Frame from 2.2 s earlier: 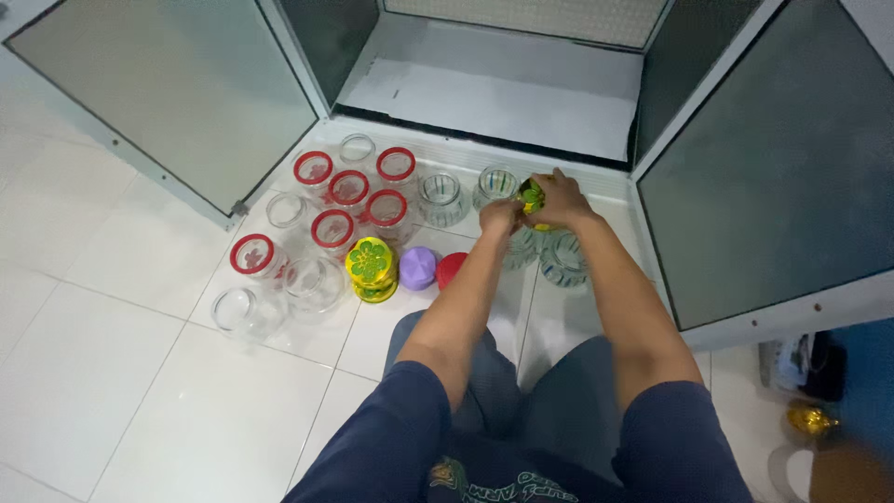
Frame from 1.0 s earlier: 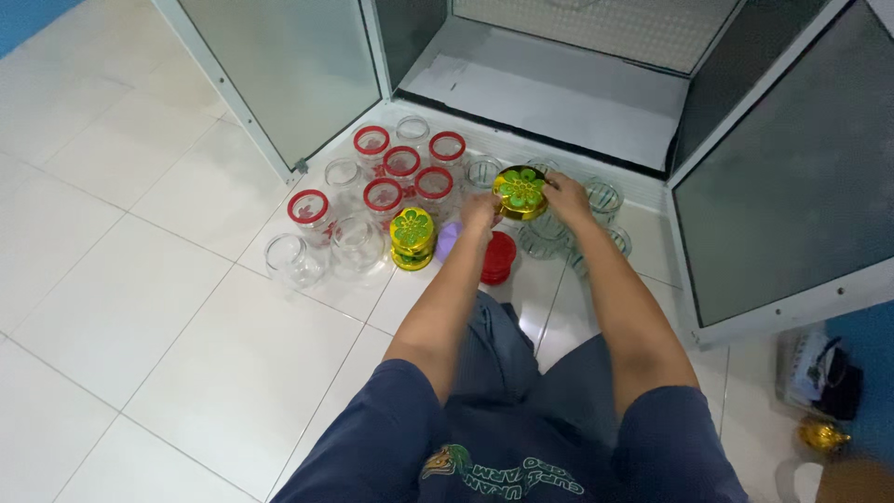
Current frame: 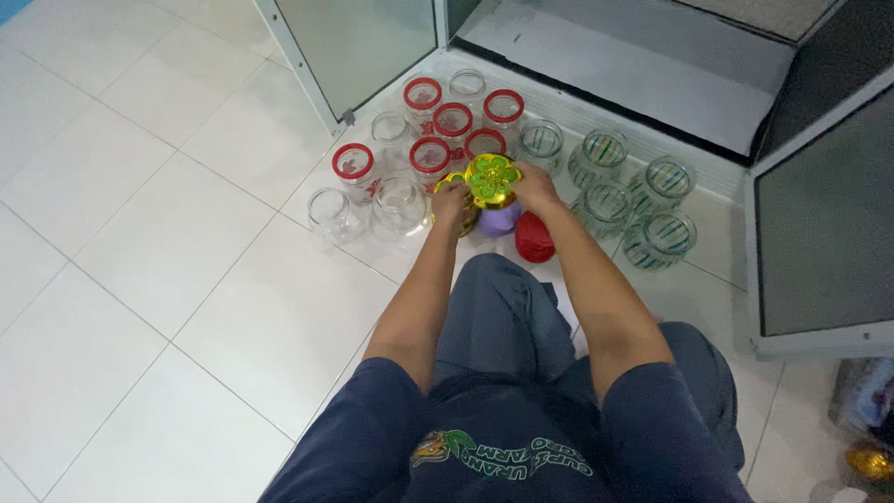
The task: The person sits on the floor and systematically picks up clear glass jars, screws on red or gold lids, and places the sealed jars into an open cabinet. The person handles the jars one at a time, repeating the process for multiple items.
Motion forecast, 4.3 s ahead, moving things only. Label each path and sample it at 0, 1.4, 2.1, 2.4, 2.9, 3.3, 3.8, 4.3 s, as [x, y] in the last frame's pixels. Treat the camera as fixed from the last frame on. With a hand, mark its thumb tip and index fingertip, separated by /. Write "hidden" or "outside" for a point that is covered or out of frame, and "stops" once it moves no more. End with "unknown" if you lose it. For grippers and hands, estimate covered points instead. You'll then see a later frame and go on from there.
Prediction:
gold lid with green flower: [492, 179] [452, 187] [454, 186] [456, 188] [456, 188] [456, 188] [454, 186] [464, 183]
left hand: [466, 186]/[466, 184] [439, 199]/[438, 193] [440, 198]/[438, 195] [441, 196]/[438, 192] [446, 203]/[439, 200] [457, 212]/[452, 201] [442, 206]/[442, 199] [450, 209]/[449, 204]
right hand: [513, 182]/[511, 163] [467, 198]/[468, 179] [472, 201]/[471, 178] [474, 202]/[474, 179] [482, 201]/[480, 189] [485, 202]/[484, 190] [485, 193]/[482, 180] [491, 183]/[488, 172]

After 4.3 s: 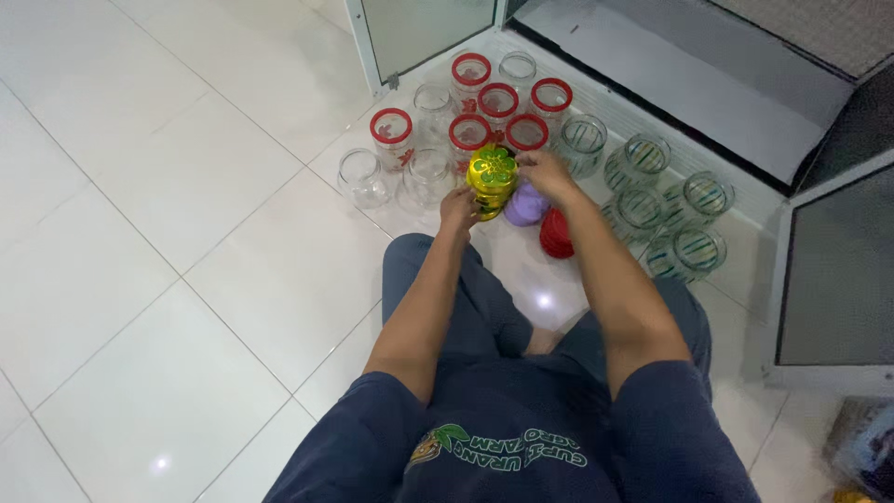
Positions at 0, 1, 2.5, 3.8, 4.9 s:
red plastic lid: [556, 229] [556, 229] [556, 229] [535, 123] [526, 125]
left hand: [474, 192]/[473, 186] [461, 171]/[461, 169] [529, 199]/[530, 200] [501, 150]/[501, 154] [496, 147]/[492, 143]
right hand: [520, 171]/[517, 160] [492, 167]/[491, 152] [550, 202]/[562, 188] [520, 143]/[541, 106] [505, 148]/[532, 110]

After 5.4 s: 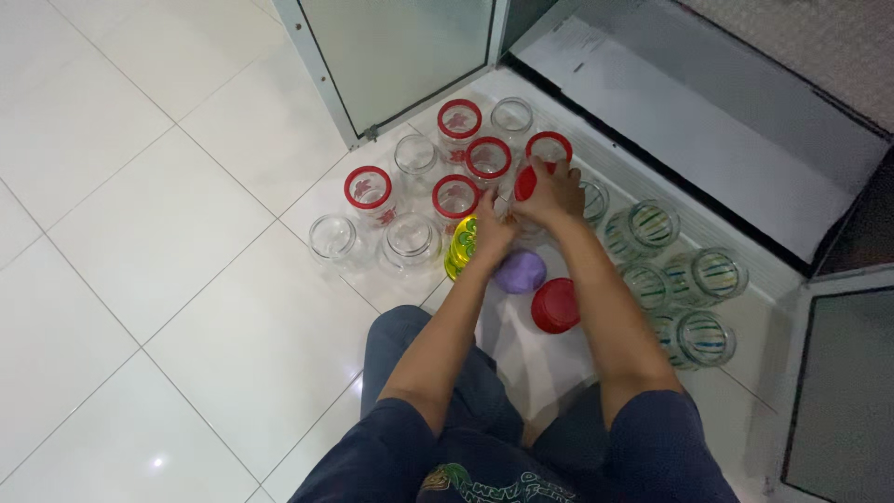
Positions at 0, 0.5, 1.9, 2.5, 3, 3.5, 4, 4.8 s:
red plastic lid: [531, 182] [546, 203] [569, 269] [575, 296] [560, 300] [552, 292] [547, 293] [547, 285]
clear jar with red rim: [522, 210] [543, 230] [544, 301] [550, 323] [546, 326] [543, 328] [540, 326] [534, 310]
left hand: [519, 214]/[494, 183] [570, 266]/[521, 181] [570, 344]/[516, 256] [571, 360]/[532, 258] [570, 359]/[531, 257] [572, 357]/[535, 259] [575, 355]/[529, 254] [566, 339]/[519, 247]
right hand: [513, 211]/[533, 155] [531, 237]/[549, 171] [548, 306]/[548, 230] [566, 346]/[540, 264] [553, 352]/[524, 270] [545, 346]/[523, 259] [546, 351]/[523, 256] [539, 345]/[520, 249]

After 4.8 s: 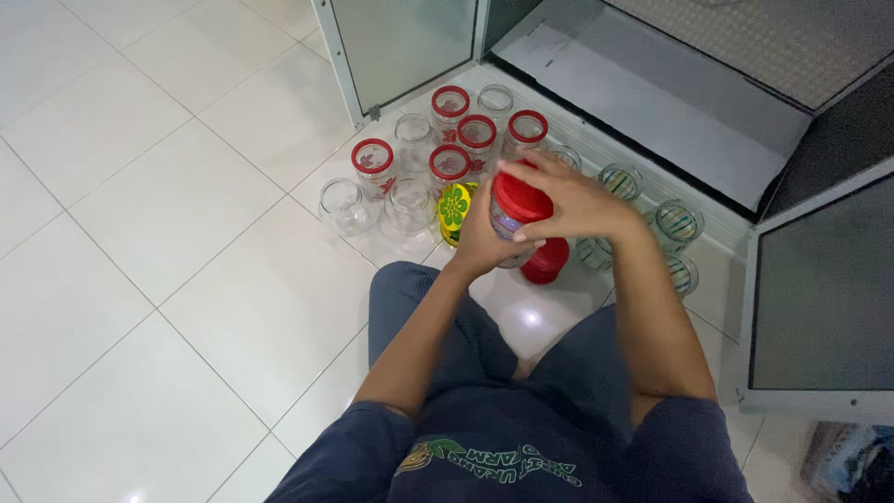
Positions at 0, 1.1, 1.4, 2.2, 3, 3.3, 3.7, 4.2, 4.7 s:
red plastic lid: [524, 191] [544, 129] [563, 99] [598, 31] hidden hidden hidden hidden hidden
clear jar with red rim: [514, 226] [534, 161] [554, 127] [584, 55] [581, 6] hidden hidden hidden hidden
left hand: [541, 246]/[500, 169] [551, 168]/[513, 109] [571, 148]/[536, 78] [560, 72]/[558, 23] [549, 77]/[545, 43] [548, 79]/[547, 41] [552, 72]/[550, 33] [551, 60]/[538, 39] [541, 94]/[535, 78]
right hand: [519, 242]/[501, 163] [533, 172]/[563, 124] [546, 140]/[568, 92] [583, 60]/[612, 34] outside unknown

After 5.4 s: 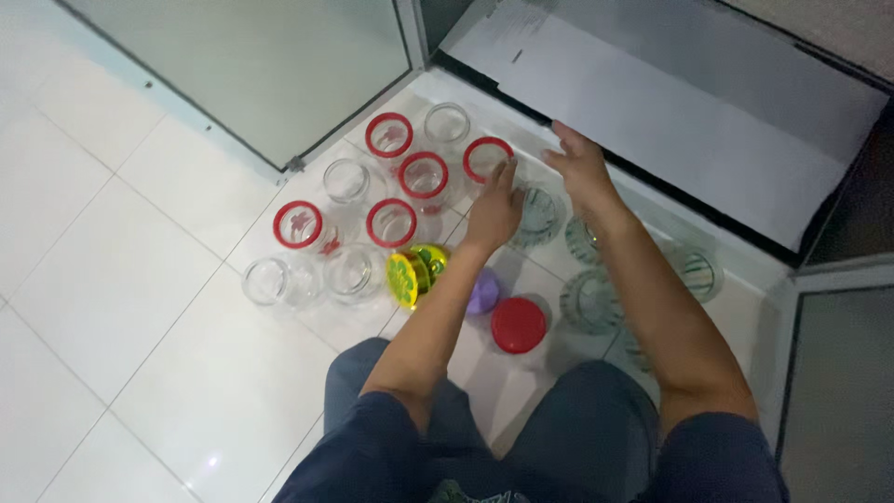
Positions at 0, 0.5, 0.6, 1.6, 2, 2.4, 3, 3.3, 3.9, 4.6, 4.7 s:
red plastic lid: [518, 324] [518, 324] [518, 324] [515, 321] [513, 317] [515, 318] [500, 280] [461, 250] [413, 223] [394, 218] [393, 217]
left hand: [521, 188]/[510, 157] [502, 262]/[494, 240] [500, 273]/[493, 250] [508, 326]/[496, 301] [496, 325]/[493, 299] [494, 321]/[490, 298] [472, 282]/[469, 267] [438, 251]/[436, 239] [369, 224]/[387, 219] [383, 223]/[383, 211] [393, 225]/[380, 210]
right hand: [545, 153]/[558, 125] [510, 230]/[519, 199] [510, 246]/[517, 214] [498, 340]/[515, 286] [500, 338]/[520, 284] [507, 335]/[522, 283] [492, 302]/[513, 251] [457, 273]/[475, 220] [411, 247]/[422, 196] [396, 242]/[400, 192] [394, 241]/[400, 192]

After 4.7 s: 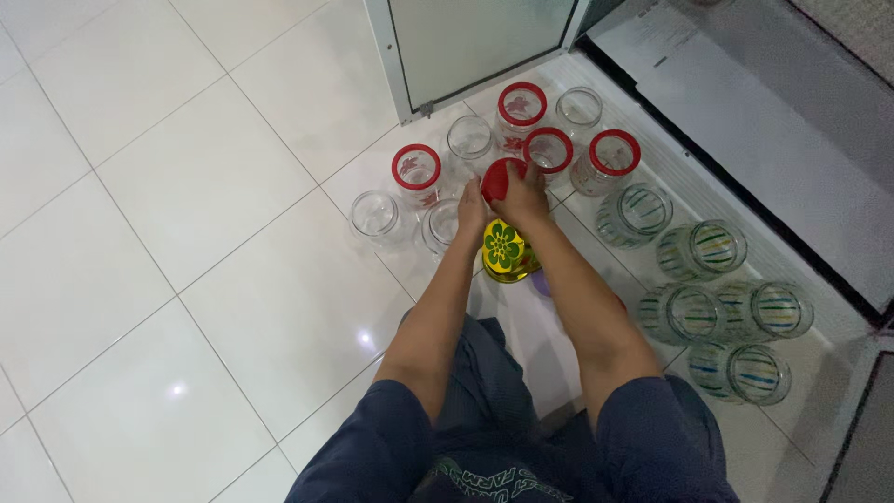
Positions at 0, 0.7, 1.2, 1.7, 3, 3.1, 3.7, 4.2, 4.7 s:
red plastic lid: [504, 182] [501, 180] [504, 167] [545, 136] [652, 286] [658, 306] [645, 349] [637, 336] [641, 353]
clear jar with red rim: [493, 203] [495, 204] [497, 194] [528, 179] [594, 307] [595, 313] [599, 355] [598, 360] [598, 365]
left hand: [494, 190]/[482, 173] [473, 176]/[482, 176] [483, 168]/[482, 162] [543, 207]/[508, 141] [610, 355]/[572, 259] [608, 367]/[577, 267] [612, 403]/[591, 287] stops
right hand: [493, 206]/[513, 160] [487, 211]/[509, 157] [488, 196]/[517, 141] [531, 178]/[567, 106] [639, 317]/[646, 253] [654, 344]/[651, 272] [651, 410]/[630, 316] [636, 393]/[625, 309] [652, 414]/[624, 321]

